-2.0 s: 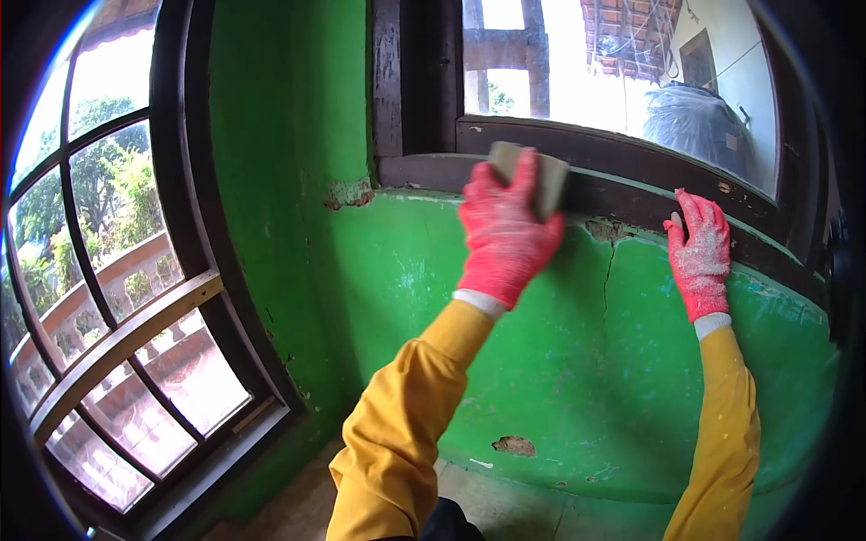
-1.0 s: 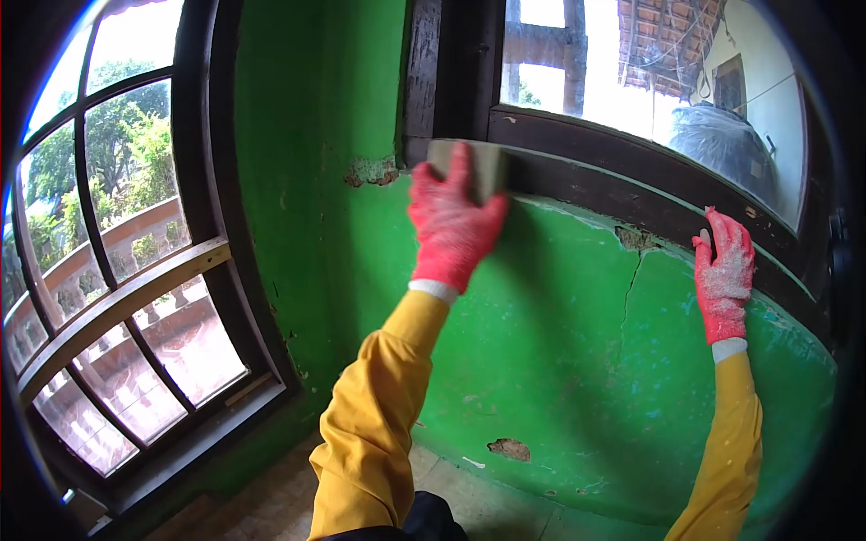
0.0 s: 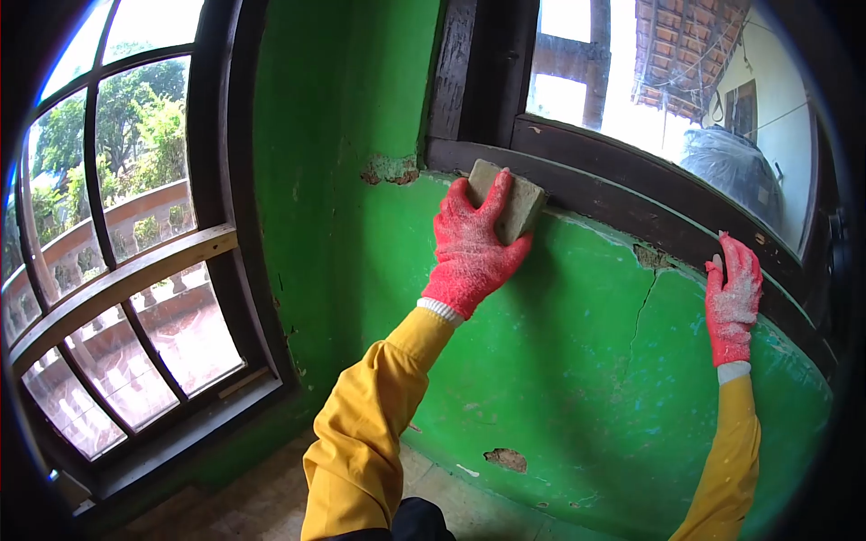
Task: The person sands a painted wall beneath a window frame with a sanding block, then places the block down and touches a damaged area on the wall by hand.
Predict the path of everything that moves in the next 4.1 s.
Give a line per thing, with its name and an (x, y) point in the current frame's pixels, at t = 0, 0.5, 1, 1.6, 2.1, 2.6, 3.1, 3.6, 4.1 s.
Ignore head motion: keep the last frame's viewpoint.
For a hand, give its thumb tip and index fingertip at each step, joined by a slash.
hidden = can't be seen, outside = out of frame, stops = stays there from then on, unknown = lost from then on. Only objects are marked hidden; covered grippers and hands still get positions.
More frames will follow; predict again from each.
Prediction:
olive-grey sanding block: (505, 200) (583, 300) (574, 298) (558, 276) (590, 296) (533, 289) (484, 284) (502, 287) (413, 272)
left hand: (524, 240)/(501, 172) (582, 341)/(591, 286) (576, 342)/(582, 287) (554, 318)/(561, 262) (576, 304)/(587, 247) (518, 308)/(529, 262) (485, 323)/(477, 269) (524, 316)/(490, 269) (427, 262)/(372, 255)
right hand: (718, 261)/(724, 233) (718, 262)/(725, 233) (720, 260)/(726, 233) (719, 259)/(724, 231) (722, 258)/(724, 234) (718, 269)/(716, 247) (735, 270)/(732, 241) (724, 263)/(731, 236) (718, 259)/(730, 236)

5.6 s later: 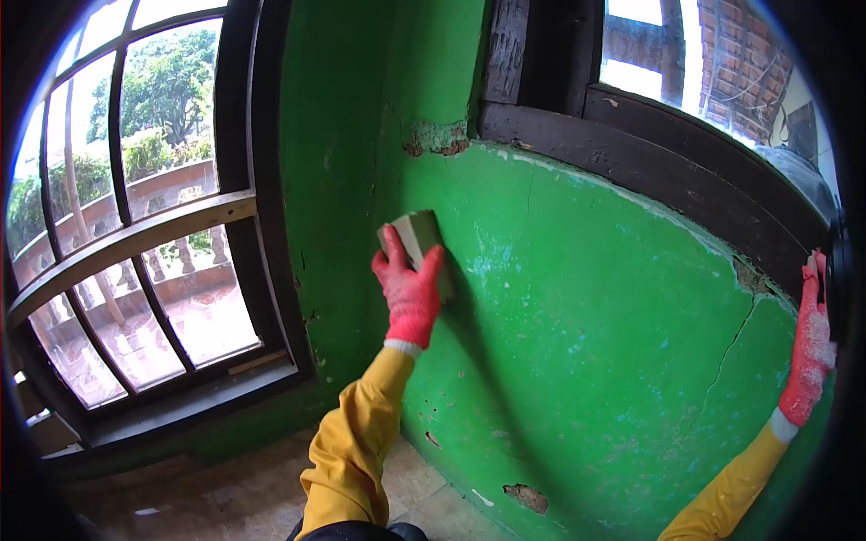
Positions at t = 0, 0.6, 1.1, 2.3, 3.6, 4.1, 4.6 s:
olive-grey sanding block: (415, 252) (501, 343) (504, 363) (450, 267) (448, 282) (469, 239) (462, 257)
left hand: (439, 252)/(383, 228) (513, 381)/(490, 327) (516, 396)/(489, 348) (477, 289)/(428, 248) (470, 308)/(425, 265) (492, 274)/(447, 220) (488, 281)/(440, 235)
right hand: (817, 275)/(819, 258) (811, 271)/(815, 255) (807, 264)/(813, 262) (679, 194)/(694, 145) (678, 203)/(692, 149) stops

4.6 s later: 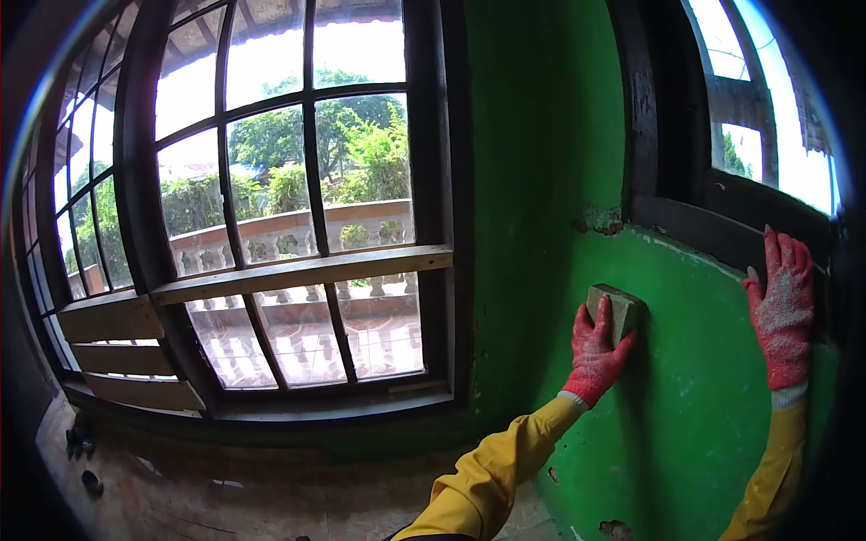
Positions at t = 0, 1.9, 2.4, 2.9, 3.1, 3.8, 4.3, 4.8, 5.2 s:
olive-grey sanding block: (613, 316) hidden (588, 381) (588, 394) (603, 336) (622, 325) (629, 294) (641, 286) (606, 304)

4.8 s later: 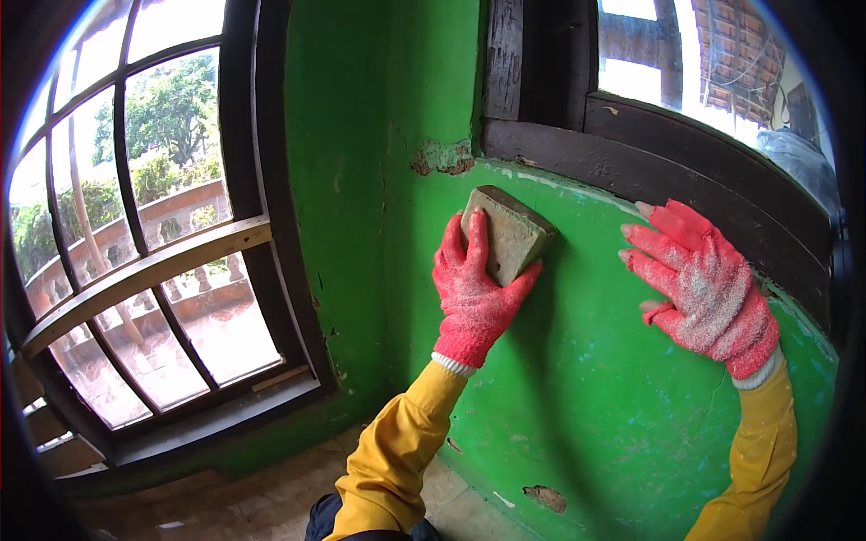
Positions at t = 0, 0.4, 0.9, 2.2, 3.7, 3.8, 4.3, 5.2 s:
olive-grey sanding block: (506, 234) (462, 260) (448, 327) (452, 191) (500, 161) (429, 161) (419, 168) (523, 164)
left hand: (520, 276)/(462, 219) (489, 280)/(429, 249) (475, 340)/(423, 314) (492, 216)/(425, 177) (522, 193)/(456, 138) (466, 165)/(402, 148) (452, 165)/(392, 152) (538, 199)/(475, 136)

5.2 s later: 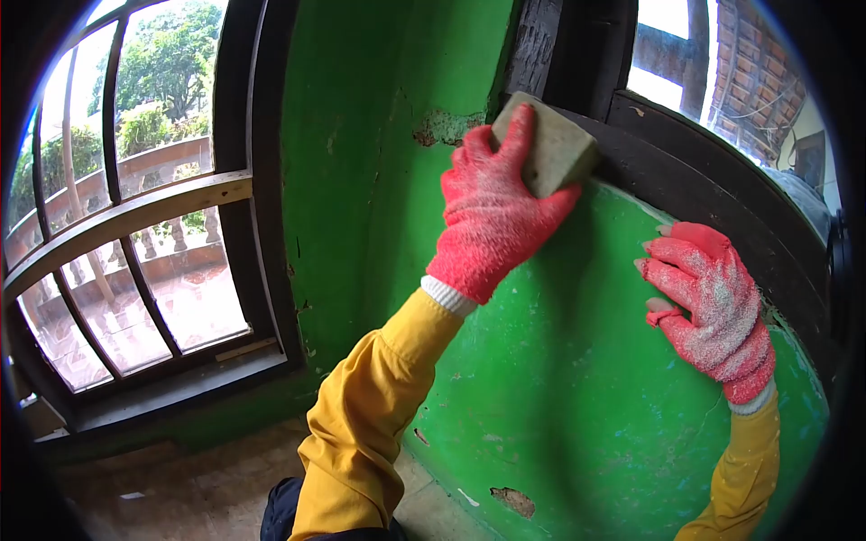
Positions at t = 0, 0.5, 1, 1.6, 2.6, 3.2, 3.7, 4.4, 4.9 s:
olive-grey sanding block: (544, 146) (503, 141) (492, 189) (434, 155) (409, 386) (411, 379) (414, 361) (412, 387) (434, 299)
left hand: (556, 186)/(496, 107) (522, 177)/(460, 114) (509, 228)/(447, 168) (466, 181)/(403, 144) (431, 389)/(388, 368) (430, 383)/(387, 357) (438, 372)/(393, 343) (430, 390)/(389, 365) (456, 325)/(406, 284)
right hand: (660, 313)/(649, 268) (664, 310)/(650, 266) (665, 310)/(650, 267) (667, 311)/(650, 267) (682, 300)/(655, 258) (660, 293)/(643, 263) (667, 298)/(646, 267) (671, 308)/(659, 267) (657, 312)/(658, 272)

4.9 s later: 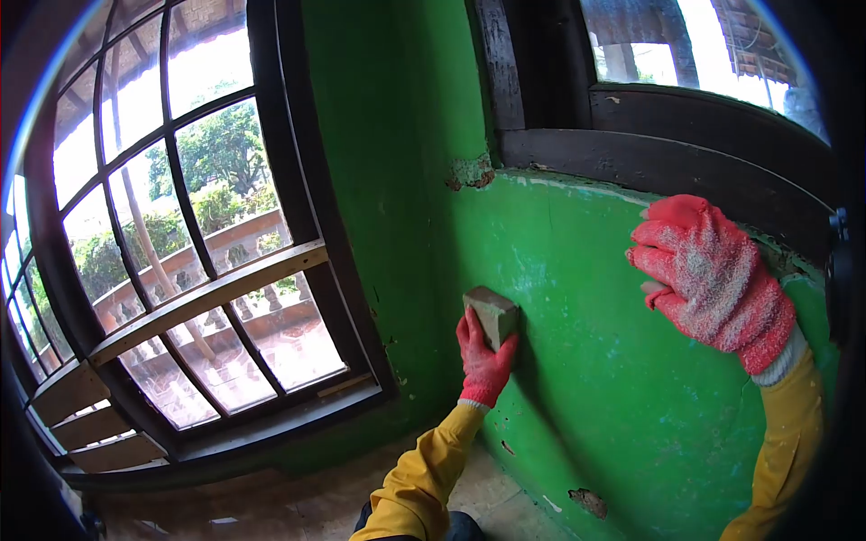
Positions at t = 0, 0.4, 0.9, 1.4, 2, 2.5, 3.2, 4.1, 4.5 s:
olive-grey sanding block: (491, 318) (486, 258) (487, 312) (486, 387) (483, 390) (484, 419) (506, 444) (514, 469) (508, 468)
left hand: (513, 338)/(466, 309) (510, 283)/(458, 251) (508, 333)/(462, 300) (504, 391)/(466, 370) (499, 397)/(463, 376) (498, 422)/(465, 401) (510, 455)/(477, 423) (520, 477)/(494, 445) (480, 452)/(506, 446)
right hand: (658, 292)/(643, 255) (659, 297)/(642, 253) (663, 298)/(642, 257) (652, 318)/(622, 285) (671, 307)/(629, 279) (653, 295)/(620, 282) (652, 297)/(624, 283) (641, 305)/(623, 280) (641, 310)/(622, 281)

